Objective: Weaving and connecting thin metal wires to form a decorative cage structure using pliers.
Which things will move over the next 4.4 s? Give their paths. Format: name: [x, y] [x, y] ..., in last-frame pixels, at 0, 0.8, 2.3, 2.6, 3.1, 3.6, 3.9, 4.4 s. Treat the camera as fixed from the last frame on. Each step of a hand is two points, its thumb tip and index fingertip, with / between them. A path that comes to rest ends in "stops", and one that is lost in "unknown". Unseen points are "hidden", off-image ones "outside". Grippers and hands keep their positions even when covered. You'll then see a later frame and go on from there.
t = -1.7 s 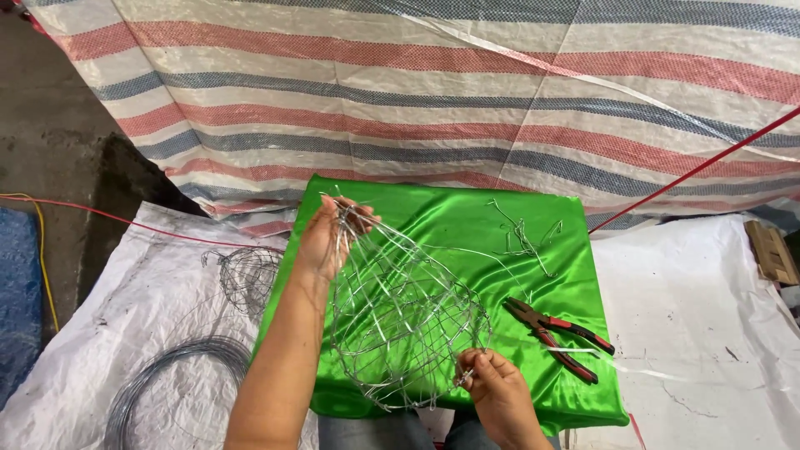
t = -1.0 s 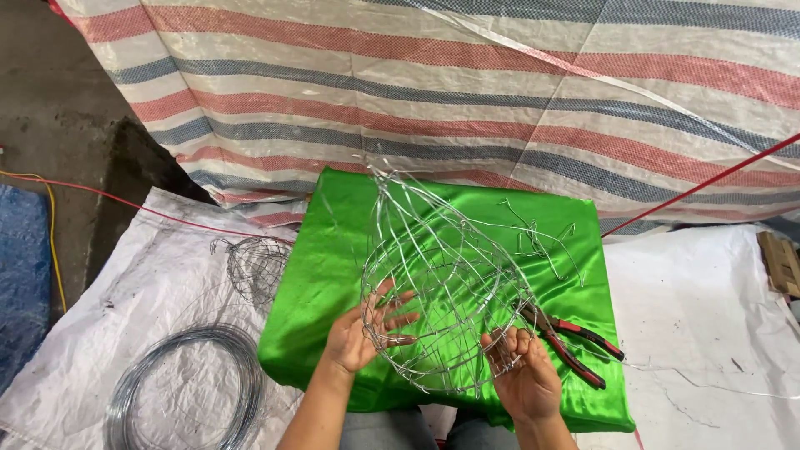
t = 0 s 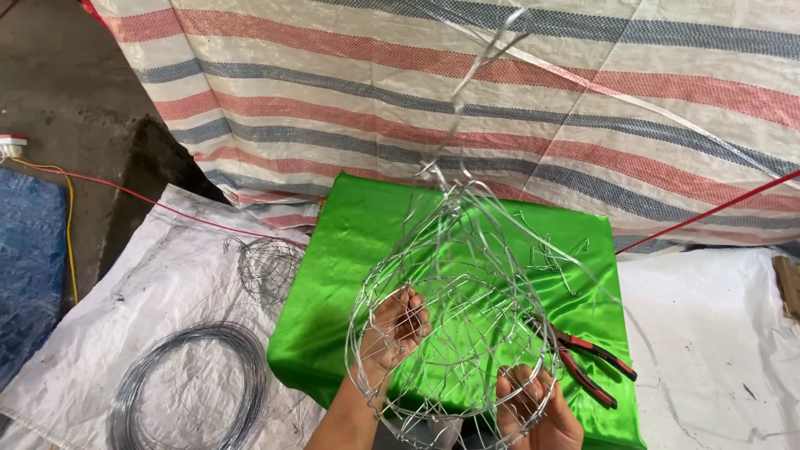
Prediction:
teardrop-shaped silver wire cage: [452, 325] [457, 320] [415, 275] [426, 276] [448, 261] [471, 252] stops
left hand: [405, 298]/[409, 295] [400, 295]/[406, 286] [399, 311]/[431, 283] [402, 307]/[442, 288] [390, 299]/[431, 294] [430, 335]/[446, 344] [436, 342]/[449, 342] [438, 343]/[450, 347]
right hand: [560, 385]/[545, 383] [550, 375]/[538, 369] [482, 360]/[481, 359] [471, 358]/[471, 360] [484, 348]/[485, 345] [490, 340]/[493, 334] [491, 342]/[494, 336] [489, 348]/[497, 346]

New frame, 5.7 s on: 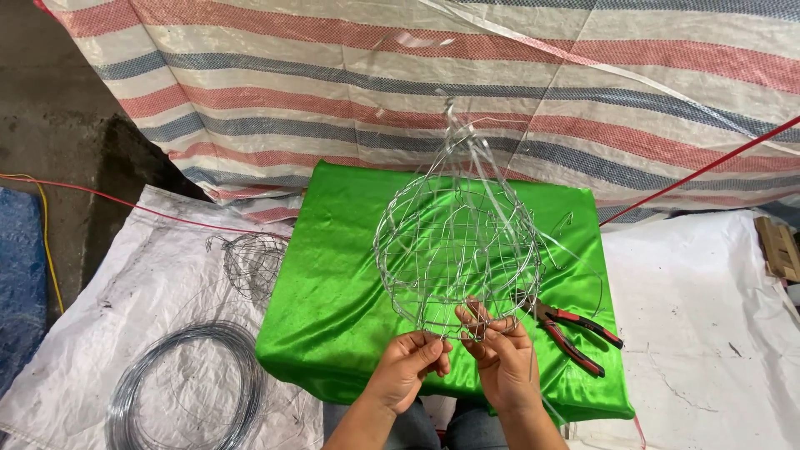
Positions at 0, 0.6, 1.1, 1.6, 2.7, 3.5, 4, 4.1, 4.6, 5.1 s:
teardrop-shaped silver wire cage: [458, 243] [468, 234] [468, 232] [448, 249] [437, 273] [435, 277] [431, 278] [432, 279] [437, 277] [429, 285]
left hand: [440, 345]/[446, 349] [420, 396]/[433, 378] unknown
right hand: [487, 334]/[497, 329] [495, 324]/[503, 317] [493, 319]/[502, 314] [472, 331]/[482, 327] [453, 343]/[462, 342] [442, 348]/[449, 346] [443, 350]/[449, 348] [441, 352]/[447, 350] [441, 354]/[446, 351] [427, 361]/[431, 356]

